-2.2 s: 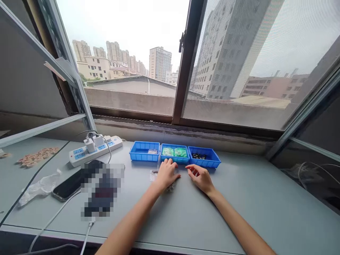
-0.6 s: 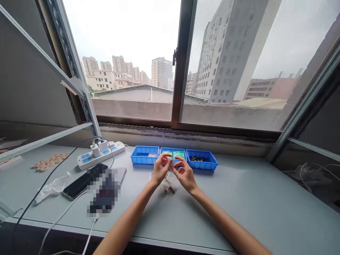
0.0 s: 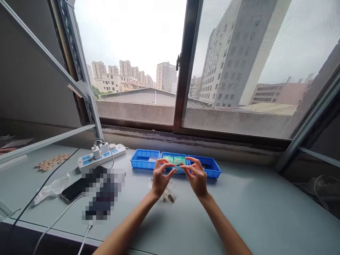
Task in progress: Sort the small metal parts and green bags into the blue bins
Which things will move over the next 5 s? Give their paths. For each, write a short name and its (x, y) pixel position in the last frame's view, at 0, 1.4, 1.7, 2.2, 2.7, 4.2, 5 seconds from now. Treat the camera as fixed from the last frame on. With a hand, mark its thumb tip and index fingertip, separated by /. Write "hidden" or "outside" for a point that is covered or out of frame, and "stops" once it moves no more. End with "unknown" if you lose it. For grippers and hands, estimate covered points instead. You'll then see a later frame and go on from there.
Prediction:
small clear bag of metal parts: (178, 167) (148, 157) (153, 158) (153, 160) hidden hidden hidden
small clear bag of metal parts: hidden hidden hidden hidden (173, 192) (176, 171) (159, 157)
left hand: (175, 169)/(175, 167) (146, 156)/(148, 154) (149, 158)/(151, 155) (148, 158)/(150, 153) (158, 161)/(162, 163) (173, 171)/(173, 167) (157, 156)/(157, 159)
right hand: (184, 165)/(179, 169) (179, 172)/(175, 169) (180, 172)/(177, 168) (172, 186)/(171, 181) (172, 205)/(169, 188) (181, 170)/(177, 174) (181, 168)/(181, 166)

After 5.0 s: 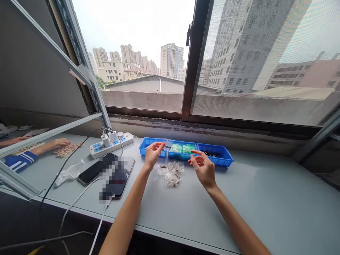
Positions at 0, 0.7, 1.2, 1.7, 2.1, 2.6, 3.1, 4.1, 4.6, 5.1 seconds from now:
small clear bag of metal parts: (166, 145) (149, 144) hidden hidden hidden hidden hidden hidden hidden hidden
small clear bag of metal parts: hidden hidden (176, 169) (180, 162) (184, 156) (186, 155) (185, 156) (142, 139) (147, 144) hidden
left hand: (165, 143)/(164, 146) (147, 144)/(147, 140) (146, 143)/(146, 140) (181, 158)/(180, 157) (183, 156)/(180, 159) (183, 156)/(182, 153) (186, 158)/(182, 161) (143, 141)/(145, 142) (145, 142)/(148, 145) (147, 143)/(148, 138)
right hand: (190, 155)/(189, 153) (183, 168)/(179, 169) (180, 171)/(176, 166) (181, 165)/(179, 167) (185, 157)/(183, 155) (191, 155)/(187, 160) (187, 155)/(187, 152) (186, 160)/(186, 152) (183, 165)/(179, 162) (176, 173)/(174, 167)

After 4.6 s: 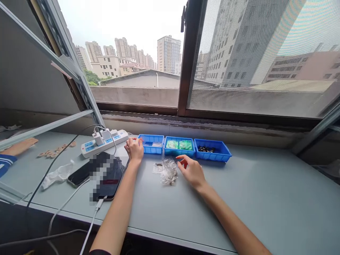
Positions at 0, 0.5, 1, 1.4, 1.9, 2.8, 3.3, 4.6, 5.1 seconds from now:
small clear bag of metal parts: hidden (172, 170) (176, 169) (177, 156) (181, 148) (183, 152) (158, 138) hidden hidden
small clear bag of metal parts: hidden hidden hidden hidden hidden hidden hidden (171, 169) (182, 163)
left hand: (140, 139)/(143, 142) (142, 140)/(143, 136) (179, 157)/(178, 161) (177, 155)/(173, 161) (178, 148)/(179, 154) (182, 153)/(180, 150) (156, 139)/(156, 142) (171, 156)/(169, 158) (179, 159)/(173, 163)
right hand: (179, 162)/(176, 160) (172, 171)/(170, 164) (170, 177)/(173, 175) (178, 161)/(177, 158) (183, 151)/(184, 144) (185, 152)/(185, 153) (185, 151)/(185, 150) (169, 183)/(168, 175) (178, 170)/(178, 162)

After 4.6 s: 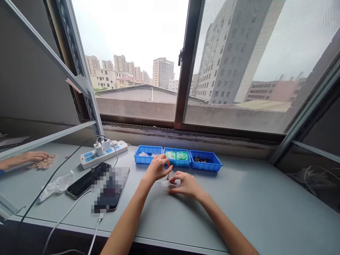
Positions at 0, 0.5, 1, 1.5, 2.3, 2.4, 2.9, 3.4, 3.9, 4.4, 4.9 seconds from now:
small clear bag of metal parts: (172, 178) (181, 173) (181, 167) (182, 164) (191, 162) (187, 163) (183, 167) (147, 145) hidden hidden hidden
left hand: (171, 166)/(169, 168) (178, 169)/(173, 173) (183, 170)/(177, 175) (182, 165)/(179, 165) (185, 164)/(184, 164) (185, 164)/(183, 164) (180, 165)/(182, 165) (145, 146)/(145, 149) (142, 149)/(142, 152) (165, 155)/(167, 155) (169, 158)/(170, 160)
right hand: (170, 193)/(169, 185) (178, 179)/(177, 172) (182, 168)/(180, 165) (183, 166)/(180, 164) (189, 163)/(186, 167) (188, 162)/(186, 167) (184, 166)/(184, 173) (178, 172)/(177, 173) (173, 185)/(170, 182) (172, 192)/(171, 181) (177, 181)/(173, 177)

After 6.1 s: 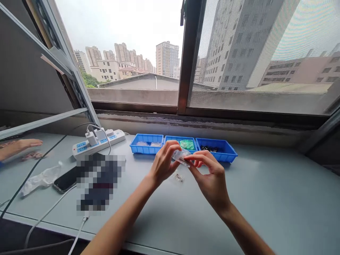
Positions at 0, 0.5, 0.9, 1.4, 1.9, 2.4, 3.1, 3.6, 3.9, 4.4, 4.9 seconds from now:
small clear bag of metal parts: (181, 157) (189, 156) (182, 153) (148, 137) (153, 140) hidden hidden hidden hidden hidden hidden
small clear bag of metal parts: hidden hidden hidden (175, 179) (175, 175) (180, 168) (180, 161) (178, 163) (181, 163) (183, 159) (184, 160)
left hand: (184, 155)/(182, 151) (186, 158)/(186, 160) (182, 156)/(179, 154) (145, 134)/(145, 136) (149, 136)/(150, 134) (163, 152)/(158, 161) (172, 158)/(166, 165) (178, 161)/(174, 162) (180, 164)/(174, 166) (182, 163)/(180, 154) (184, 162)/(178, 160)
right hand: (187, 158)/(183, 159) (192, 153)/(188, 156) (184, 154)/(179, 152) (176, 169)/(171, 165) (176, 176)/(173, 174) (178, 174)/(176, 165) (182, 166)/(184, 159) (180, 169)/(178, 160) (184, 164)/(182, 164) (187, 165)/(184, 170) (184, 165)/(185, 169)

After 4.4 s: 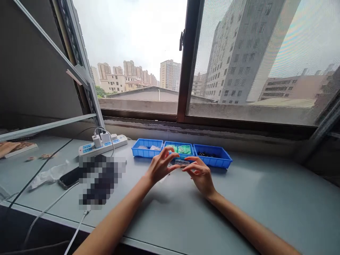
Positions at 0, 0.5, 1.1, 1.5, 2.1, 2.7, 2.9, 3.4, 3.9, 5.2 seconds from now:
small clear bag of metal parts: (181, 162) (182, 163) (140, 143) (141, 147) hidden hidden hidden hidden hidden hidden
small clear bag of metal parts: (160, 174) (160, 174) (160, 174) (160, 174) (160, 174) (160, 174) (162, 170) (169, 170) (176, 168) (181, 163)
left hand: (180, 165)/(178, 158) (181, 165)/(177, 163) (135, 145)/(135, 145) (136, 146)/(138, 147) (145, 146)/(143, 150) (172, 176)/(167, 166) (164, 180)/(163, 167) (169, 178)/(167, 172) (177, 171)/(177, 168) (181, 164)/(180, 164)

